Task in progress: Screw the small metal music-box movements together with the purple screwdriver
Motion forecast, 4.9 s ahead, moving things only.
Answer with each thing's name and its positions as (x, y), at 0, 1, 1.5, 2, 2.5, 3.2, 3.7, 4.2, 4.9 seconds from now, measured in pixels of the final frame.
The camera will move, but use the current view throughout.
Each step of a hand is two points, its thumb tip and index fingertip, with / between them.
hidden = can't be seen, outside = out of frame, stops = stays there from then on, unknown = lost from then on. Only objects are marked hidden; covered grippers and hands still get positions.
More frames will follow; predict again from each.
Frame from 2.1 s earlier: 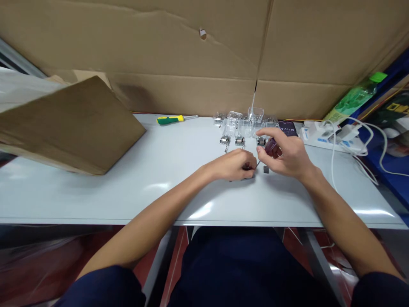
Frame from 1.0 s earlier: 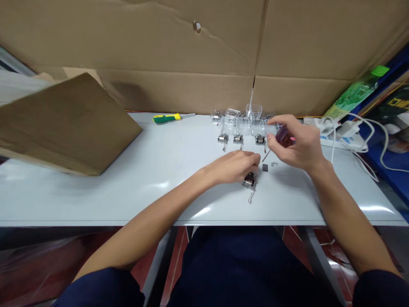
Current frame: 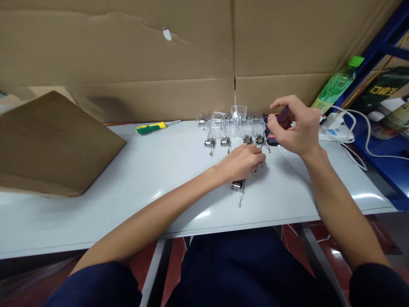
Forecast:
purple screwdriver: (282, 121) (245, 150) (245, 152) (246, 151) (240, 153) stops
metal music-box movement with crank: (237, 185) (237, 185) (237, 185) (235, 174) (232, 175) (232, 178) stops
left hand: (258, 162)/(260, 166) (238, 175)/(239, 179) (236, 172)/(240, 177) (240, 182)/(242, 174) (237, 171)/(242, 174) (240, 172)/(242, 173) (242, 173)/(242, 173) (245, 174)/(238, 175) (246, 172)/(233, 173)
right hand: (271, 117)/(271, 112) (235, 152)/(239, 149) (232, 157)/(239, 154) (233, 150)/(243, 153) (239, 157)/(226, 147) (237, 161)/(224, 143) (237, 161)/(224, 144) (237, 161)/(223, 142) (237, 161)/(224, 140)

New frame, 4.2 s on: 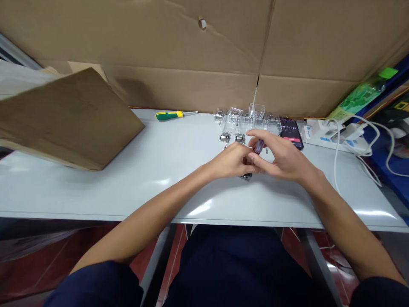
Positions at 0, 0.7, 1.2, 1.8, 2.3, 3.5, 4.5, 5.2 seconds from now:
purple screwdriver: (258, 148) (261, 147) (267, 142) (275, 134) (307, 114) (295, 121) (256, 169) (255, 170)
metal music-box movement with crank: (247, 174) (247, 173) (247, 173) (248, 174) (246, 176) (246, 172) (240, 169) (242, 169)
small dark square block: (267, 167) (267, 167) (267, 167) (267, 167) (267, 167) (267, 167) (245, 175) (246, 176)
left hand: (259, 170)/(252, 171) (261, 169)/(248, 169) (263, 165)/(258, 166) (258, 167)/(260, 167) (277, 166)/(284, 168) (246, 177)/(253, 173) (241, 172)/(243, 175) (241, 174)/(245, 175)
right hand: (256, 157)/(245, 136) (257, 156)/(248, 133) (259, 151)/(254, 129) (271, 140)/(268, 117) (298, 116)/(302, 97) (290, 125)/(289, 107) (254, 174)/(248, 177) (253, 179)/(252, 176)

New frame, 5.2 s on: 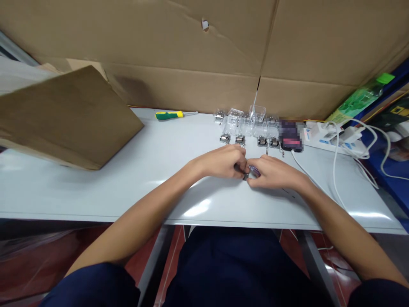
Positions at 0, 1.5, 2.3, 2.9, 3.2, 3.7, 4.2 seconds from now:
purple screwdriver: (255, 171) (261, 158) (273, 159) (276, 151) (276, 150) (275, 150) (281, 146)
metal music-box movement with crank: (242, 171) (236, 161) (234, 160) (234, 161) (234, 160) (243, 163) (253, 153)
small dark square block: (246, 177) (251, 162) (265, 168) stops
left hand: (241, 175)/(245, 176) (249, 164)/(247, 166) (249, 159)/(249, 159) (242, 157)/(247, 157) (227, 160)/(243, 161) (242, 167)/(241, 167) (252, 155)/(250, 157)
right hand: (252, 181)/(252, 177) (255, 167)/(252, 161) (271, 171)/(273, 169) (269, 164)/(271, 159) (271, 154)/(272, 156) (270, 156)/(275, 160) (276, 150)/(285, 154)

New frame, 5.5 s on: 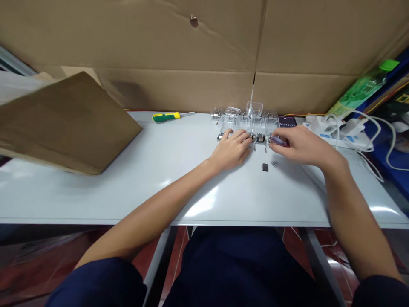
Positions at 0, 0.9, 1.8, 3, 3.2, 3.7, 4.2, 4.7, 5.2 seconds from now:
purple screwdriver: (280, 141) (265, 142) (264, 143) (270, 137) (269, 137) (268, 136) (270, 137) (276, 146) (266, 151)
metal music-box movement with crank: (260, 138) (260, 140) (252, 144) (245, 162) (245, 161) (245, 160) (246, 162) (248, 168) (248, 170)
left hand: (249, 148)/(252, 143) (248, 149)/(253, 147) (258, 156)/(256, 144) (248, 174)/(256, 160) (247, 174)/(255, 160) (245, 171)/(254, 157) (246, 173)/(254, 159) (249, 179)/(256, 166) (245, 178)/(255, 169)
right hand: (274, 145)/(281, 149) (265, 144)/(263, 141) (258, 147)/(256, 144) (259, 134)/(266, 132) (258, 135)/(265, 134) (258, 137)/(259, 126) (266, 141)/(260, 121) (268, 155)/(256, 140) (262, 160)/(259, 157)

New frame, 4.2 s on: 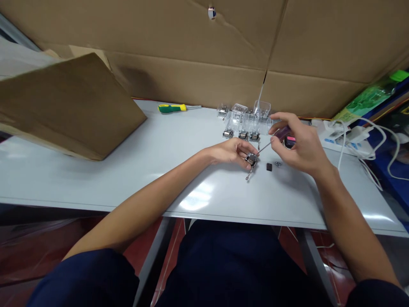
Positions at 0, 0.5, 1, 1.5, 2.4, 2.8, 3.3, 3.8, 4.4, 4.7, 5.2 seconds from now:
purple screwdriver: (280, 136) (285, 145) (275, 149) (271, 140) (267, 144) (283, 145) (300, 138) (313, 130) (330, 118) (320, 127) (278, 136)
metal music-box movement with crank: (252, 159) (253, 166) (253, 168) (252, 171) (253, 170) (253, 172) stops
left hand: (250, 171)/(259, 157) (253, 177)/(260, 164) (249, 175)/(259, 168) (263, 162)/(261, 164) (262, 161)/(262, 164) (273, 162)/(265, 161) (255, 166)/(262, 169) (266, 163)/(266, 167) (279, 164)/(277, 168) (275, 161)/(273, 164) (263, 160)/(265, 163)
right hand: (275, 140)/(271, 119) (276, 153)/(265, 138) (270, 158)/(267, 155) (265, 146)/(263, 135) (270, 152)/(263, 144) (270, 147)/(265, 139) (288, 135)/(281, 129) (297, 130)/(291, 122) (307, 118)/(304, 116) (299, 127)/(297, 127) (272, 144)/(269, 138)

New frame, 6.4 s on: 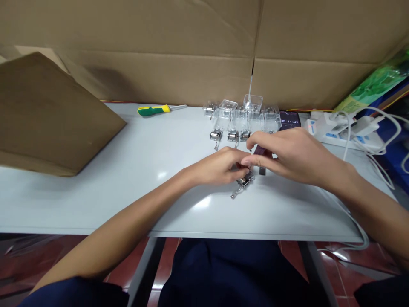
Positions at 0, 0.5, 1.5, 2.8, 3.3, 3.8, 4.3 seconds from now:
purple screwdriver: (260, 153) (263, 153) (265, 159) (268, 161) (272, 161) (287, 152) (292, 157)
left hand: (246, 171)/(248, 175) (247, 185)/(252, 180) (258, 175)/(258, 178) (261, 178)/(257, 181) (264, 178)/(258, 178) (255, 182)/(262, 173) (258, 166)/(260, 161)
right hand: (248, 161)/(254, 154) (250, 154)/(258, 154) (262, 166)/(255, 166) (259, 169)/(244, 158) (257, 171)/(247, 162) (268, 158)/(258, 146) (269, 160)/(259, 155)

